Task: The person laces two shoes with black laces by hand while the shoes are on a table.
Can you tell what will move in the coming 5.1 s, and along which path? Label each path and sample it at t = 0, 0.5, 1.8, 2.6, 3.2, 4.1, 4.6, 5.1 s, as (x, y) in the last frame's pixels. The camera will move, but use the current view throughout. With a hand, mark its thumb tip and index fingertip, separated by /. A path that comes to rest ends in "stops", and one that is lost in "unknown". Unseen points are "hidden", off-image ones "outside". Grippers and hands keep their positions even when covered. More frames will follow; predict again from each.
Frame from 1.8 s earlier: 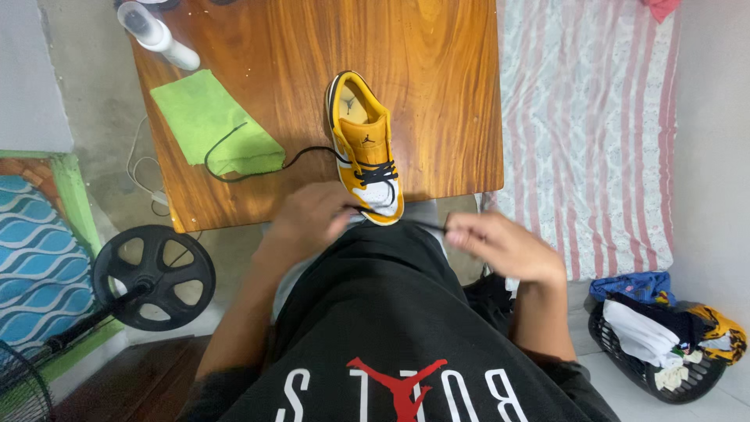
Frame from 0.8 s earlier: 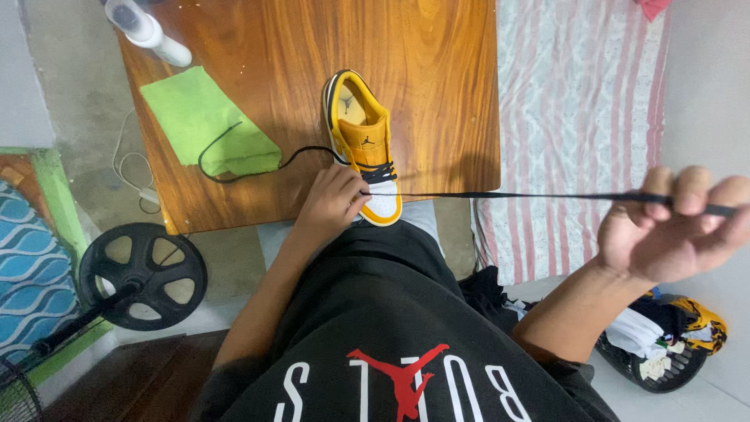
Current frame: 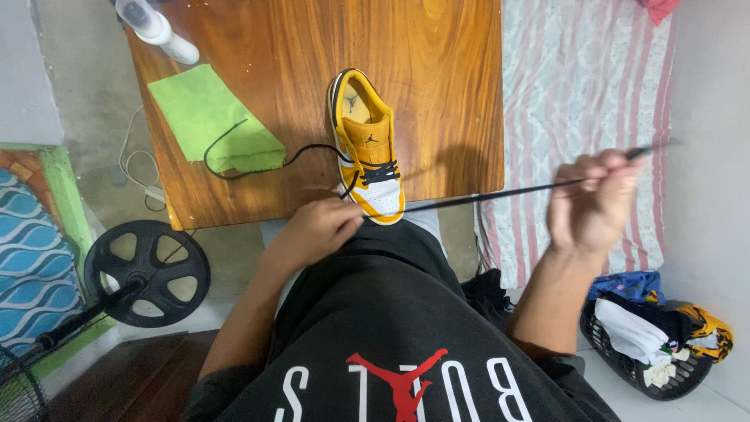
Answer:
left hand: (361, 223)/(356, 220) (392, 191)/(394, 181) (384, 155)/(382, 155) (389, 154)/(383, 154) (386, 163)/(373, 153) (381, 160)/(371, 160) (379, 164)/(368, 160) (384, 154)/(379, 138)
right hand: (631, 172)/(634, 167) (395, 192)/(399, 186) (396, 156)/(395, 148) (400, 148)/(398, 148) (643, 126)/(635, 130) (396, 154)/(395, 149) (433, 160)/(433, 159) (391, 168)/(393, 153)

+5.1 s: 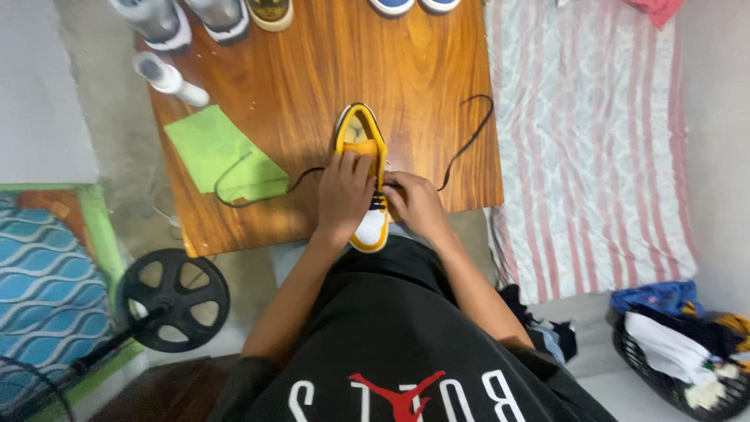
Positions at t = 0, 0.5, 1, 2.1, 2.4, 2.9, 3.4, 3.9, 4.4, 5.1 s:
left hand: (376, 178)/(369, 164) (371, 162)/(364, 141) (361, 149)/(355, 151) (365, 149)/(359, 149) (361, 150)/(355, 149) (363, 195)/(355, 184) (380, 209)/(368, 185) (380, 209)/(367, 187) (368, 192)/(360, 190) (356, 160)/(351, 149)
right hand: (383, 192)/(384, 177) (391, 184)/(394, 182) (475, 195)/(476, 203) (678, 224)/(679, 220) outside (421, 181)/(417, 170) (387, 188)/(383, 179) (379, 189)/(377, 179) stops

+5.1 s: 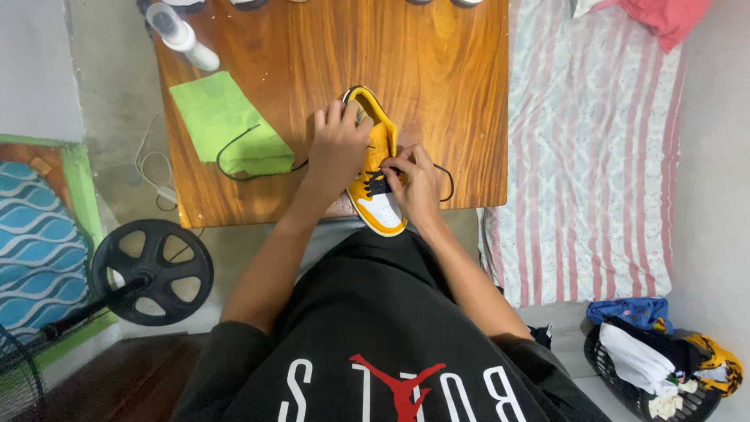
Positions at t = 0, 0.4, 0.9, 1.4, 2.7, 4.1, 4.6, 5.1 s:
left hand: (370, 140)/(366, 128) (379, 149)/(374, 145) (372, 167)/(362, 164) (367, 154)/(362, 149) (360, 169)/(351, 159) (359, 158)/(348, 153) (262, 137)/(254, 140) (357, 157)/(347, 156)
right hand: (387, 172)/(386, 163) (381, 172)/(387, 165) (386, 170)/(389, 165) (371, 161)/(372, 151) (368, 163)/(365, 160) (396, 155)/(383, 135) (410, 158)/(388, 141) (385, 162)/(391, 152)

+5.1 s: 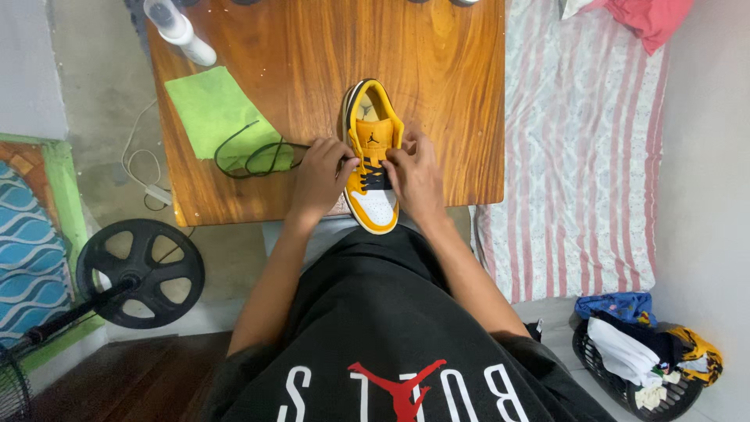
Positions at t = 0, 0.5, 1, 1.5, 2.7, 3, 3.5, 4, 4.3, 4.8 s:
black shoelace: (375, 176) (370, 176) (302, 195) (276, 165) (348, 165) (348, 164) (375, 174) (373, 179) (351, 172) (374, 181)
left hand: (358, 160)/(348, 158) (304, 195)/(300, 195) (272, 221)/(267, 220) (287, 195)/(281, 183) (338, 167)/(337, 175) (336, 168)/(343, 171) (265, 146)/(280, 156) (349, 207)/(347, 208) (343, 198)/(348, 203) (282, 106)/(294, 127)
right hand: (386, 164)/(392, 154) (386, 163)/(392, 159) (301, 168)/(300, 162) (294, 164)/(291, 158) (359, 185)/(360, 184) (352, 176)/(347, 176) (458, 170)/(454, 187) (340, 113)/(340, 76) (358, 215)/(344, 193) (356, 222)/(360, 221)

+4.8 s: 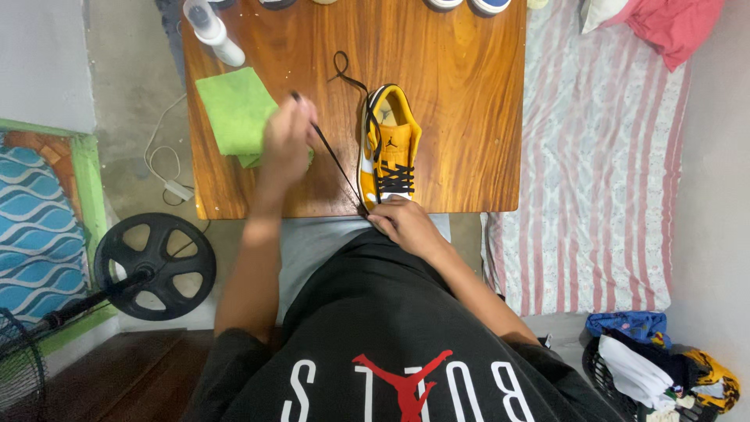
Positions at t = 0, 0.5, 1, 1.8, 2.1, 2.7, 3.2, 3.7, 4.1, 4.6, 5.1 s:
left hand: (304, 103)/(314, 124) (254, 67)/(282, 80) (382, 165)/(386, 157) (384, 169)/(380, 167) (382, 167)/(380, 166) (386, 168)/(383, 166) (368, 162)/(372, 157) (373, 176)/(371, 156) (380, 176)/(378, 170) stops
right hand: (370, 220)/(374, 219) (366, 223)/(366, 219) (388, 133)/(392, 117) (408, 140)/(408, 133) (402, 171)/(402, 162) (395, 166)/(399, 159) (503, 140)/(500, 141) (734, 183)/(716, 167) (647, 142)/(640, 141) (401, 176)/(400, 162) (402, 171)/(404, 169)

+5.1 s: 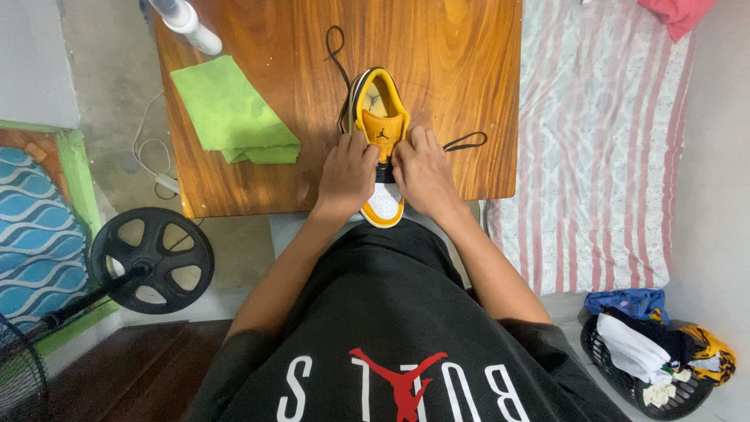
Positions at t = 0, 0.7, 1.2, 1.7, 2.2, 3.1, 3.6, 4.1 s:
left hand: (375, 165)/(372, 159) (375, 165)/(372, 153) (373, 166)/(373, 152) (475, 178)/(461, 175) (388, 147)/(384, 128) (396, 167)/(393, 162) (395, 158)/(391, 157) (400, 158)/(394, 158)
right hand: (396, 163)/(399, 160) (408, 154)/(418, 154) (449, 175)/(454, 185) (493, 178)/(489, 189) (495, 173)/(484, 175) (402, 164)/(409, 156) stops

